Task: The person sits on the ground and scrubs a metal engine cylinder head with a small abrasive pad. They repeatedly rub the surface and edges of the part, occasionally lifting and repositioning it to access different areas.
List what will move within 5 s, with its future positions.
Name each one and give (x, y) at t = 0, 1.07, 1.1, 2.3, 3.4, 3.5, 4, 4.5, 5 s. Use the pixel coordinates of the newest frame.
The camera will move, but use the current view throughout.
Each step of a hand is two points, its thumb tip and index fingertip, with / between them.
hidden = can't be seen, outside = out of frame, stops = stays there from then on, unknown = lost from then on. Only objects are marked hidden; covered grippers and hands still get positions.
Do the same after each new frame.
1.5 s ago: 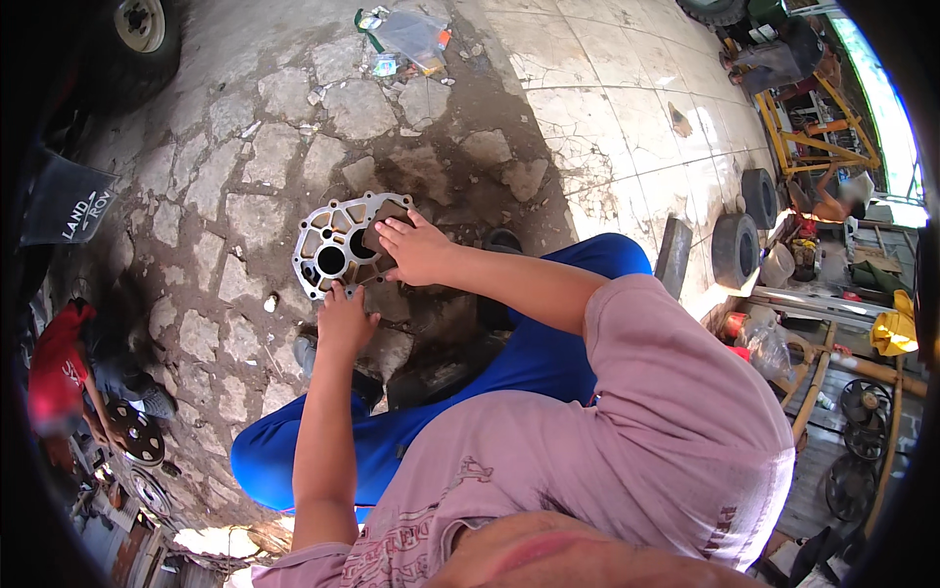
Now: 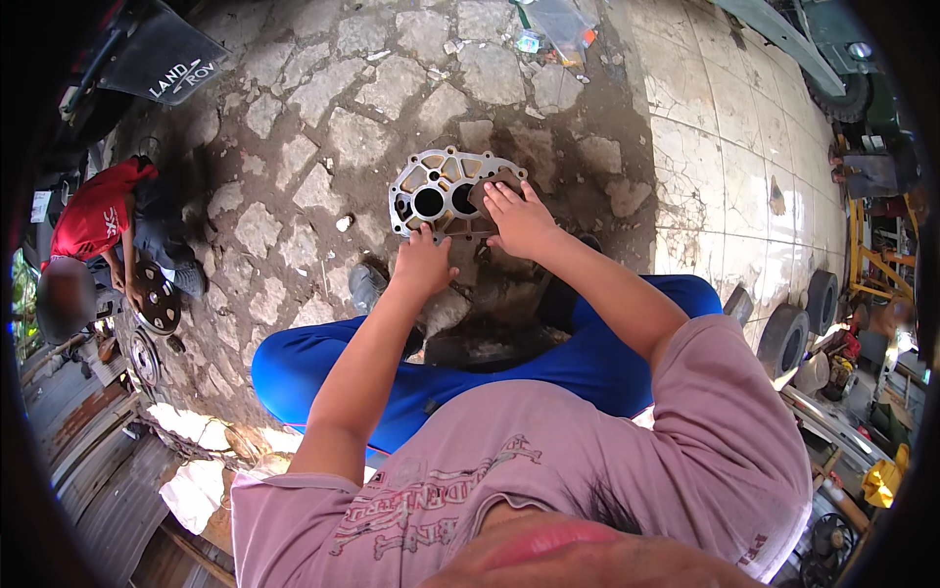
metal engine cylinder head: (454, 197) (455, 198) (455, 199) hidden (454, 194) (455, 194) (455, 188) (458, 182) (467, 181)

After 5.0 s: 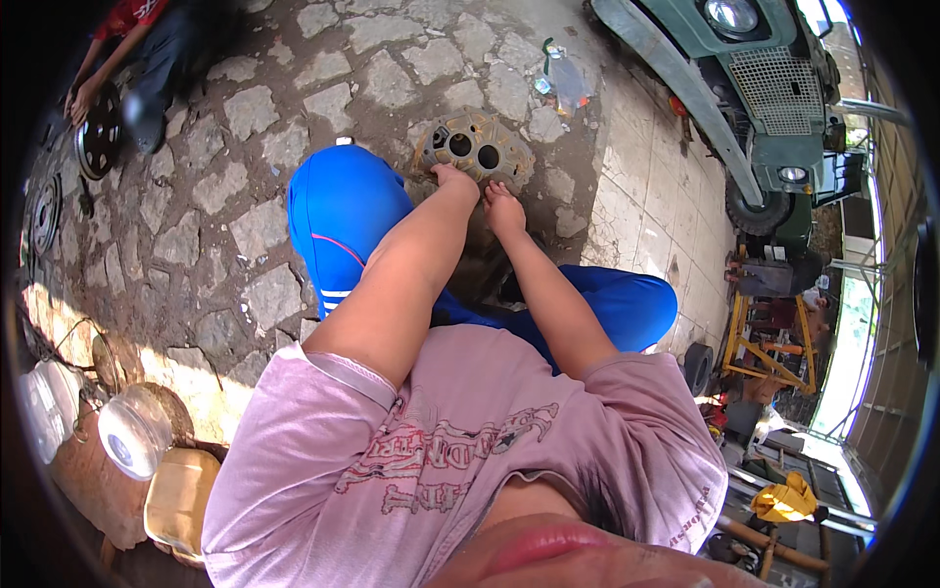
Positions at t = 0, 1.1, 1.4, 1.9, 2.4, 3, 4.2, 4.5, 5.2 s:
metal engine cylinder head: (476, 150) (459, 145) (459, 145) (461, 148) (450, 152) (454, 155) stops
small brown abrasive pad: (495, 184) (475, 177) (496, 168) (532, 181) (516, 164) (509, 178) (515, 170) (511, 175) (535, 178)
left hand: (459, 200)/(454, 179) (421, 210)/(423, 187) (505, 247)/(515, 211) (442, 162)/(438, 138) (415, 139)/(398, 125) (428, 149)/(403, 129) (431, 145)/(414, 156) (421, 145)/(406, 152) (417, 134)/(397, 137)
right hand: (483, 201)/(484, 189) (464, 194)/(461, 186) (501, 172)/(497, 167) (544, 185)/(538, 180) (515, 174)/(514, 168) (509, 186)/(516, 171) (517, 178)/(522, 171) (517, 176)/(519, 173) (541, 175)/(538, 172)

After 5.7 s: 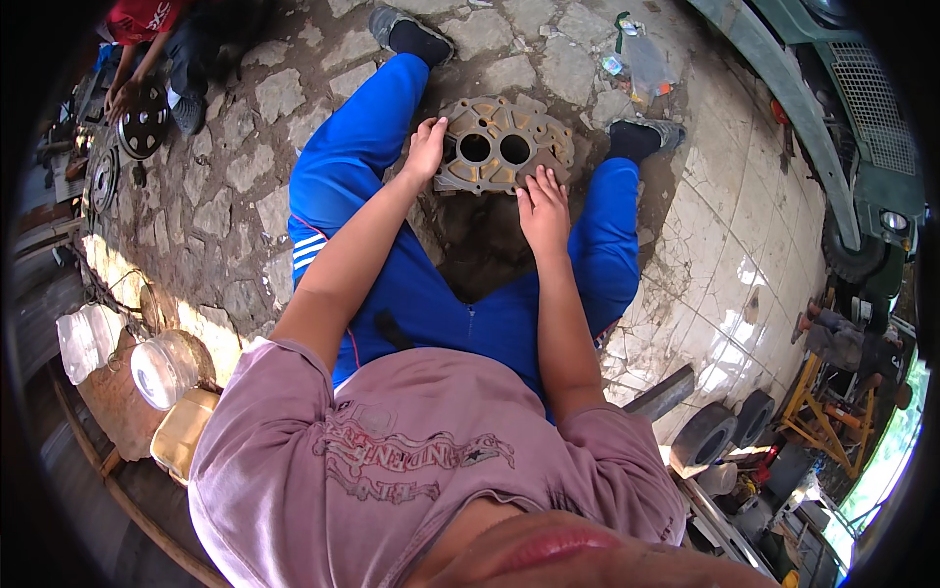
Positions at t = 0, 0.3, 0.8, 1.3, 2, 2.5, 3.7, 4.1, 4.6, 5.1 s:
small brown abrasive pad: (540, 168) (538, 172) (540, 175) (504, 174) (511, 174) (507, 177) (486, 185) (491, 183) stops
left hand: (441, 118)/(432, 119) (444, 117)/(436, 119) (453, 139)/(437, 125) (443, 142)/(433, 124) (453, 146)/(442, 126) stops
right hand: (522, 188)/(530, 174) (514, 195)/(526, 180) (523, 196)/(525, 182) (489, 203)/(496, 181) (481, 201)/(502, 175) (481, 202)/(502, 175) (473, 211)/(494, 177) stops

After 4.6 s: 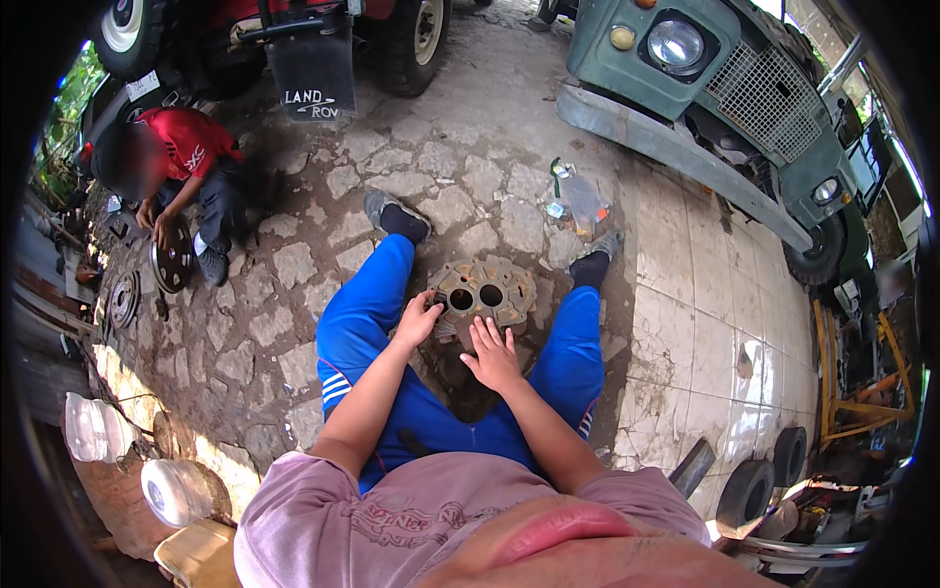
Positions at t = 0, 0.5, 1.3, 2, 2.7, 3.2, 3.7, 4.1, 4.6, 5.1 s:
small brown abrasive pad: (476, 328) (481, 325) (480, 326) (477, 327) (490, 320) (495, 318) (487, 322) (487, 320) (489, 319) (497, 317)

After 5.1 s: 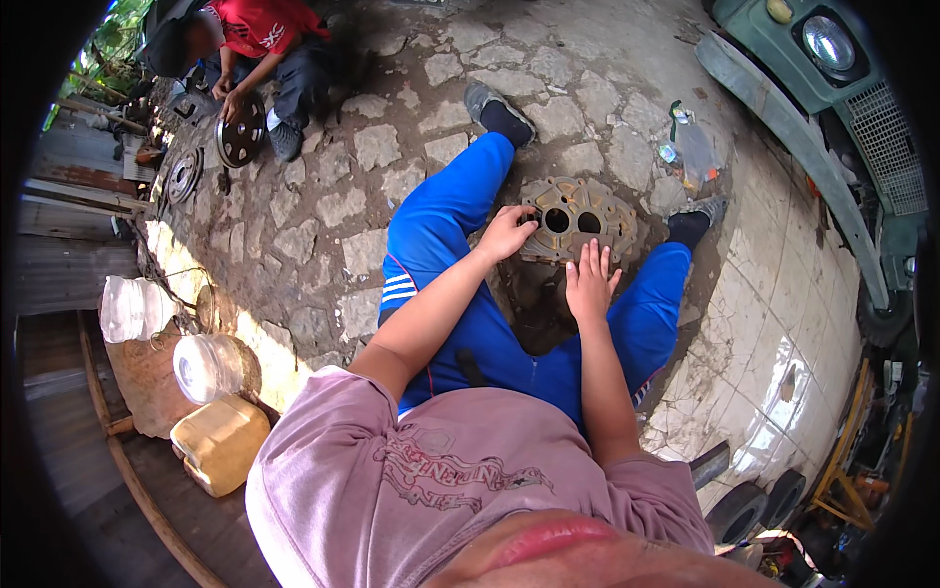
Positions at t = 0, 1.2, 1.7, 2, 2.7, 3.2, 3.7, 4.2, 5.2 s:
small brown abrasive pad: (589, 248) (575, 249) (580, 249) (564, 250) (567, 252) (577, 250) (583, 253) (573, 255) (572, 260)

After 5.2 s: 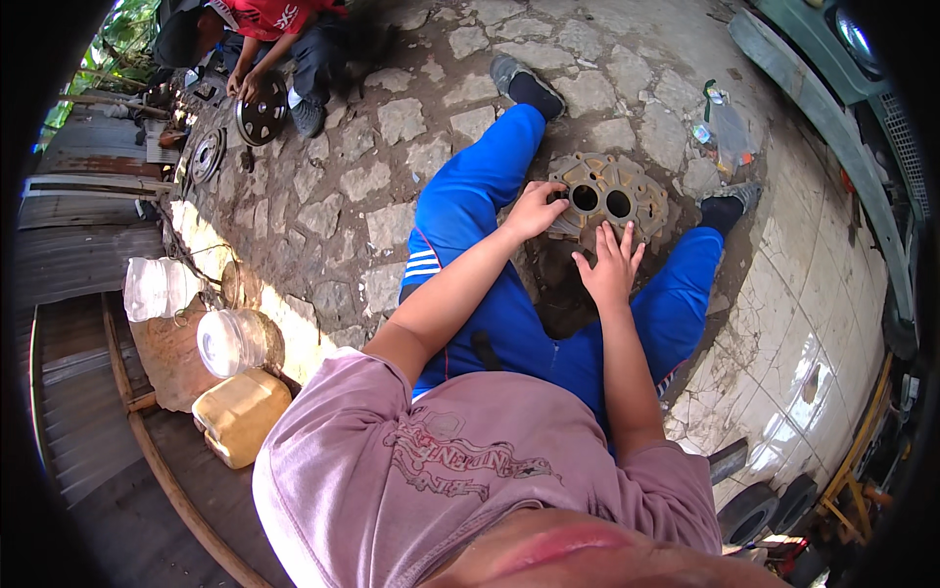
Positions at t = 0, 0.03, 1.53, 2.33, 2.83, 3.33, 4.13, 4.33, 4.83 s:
small brown abrasive pad: (601, 235) (601, 233) (657, 230) (661, 234) (662, 234) (663, 229) stops
right hand: (583, 253)/(605, 228) (584, 253)/(606, 229) (655, 231)/(658, 223) stops

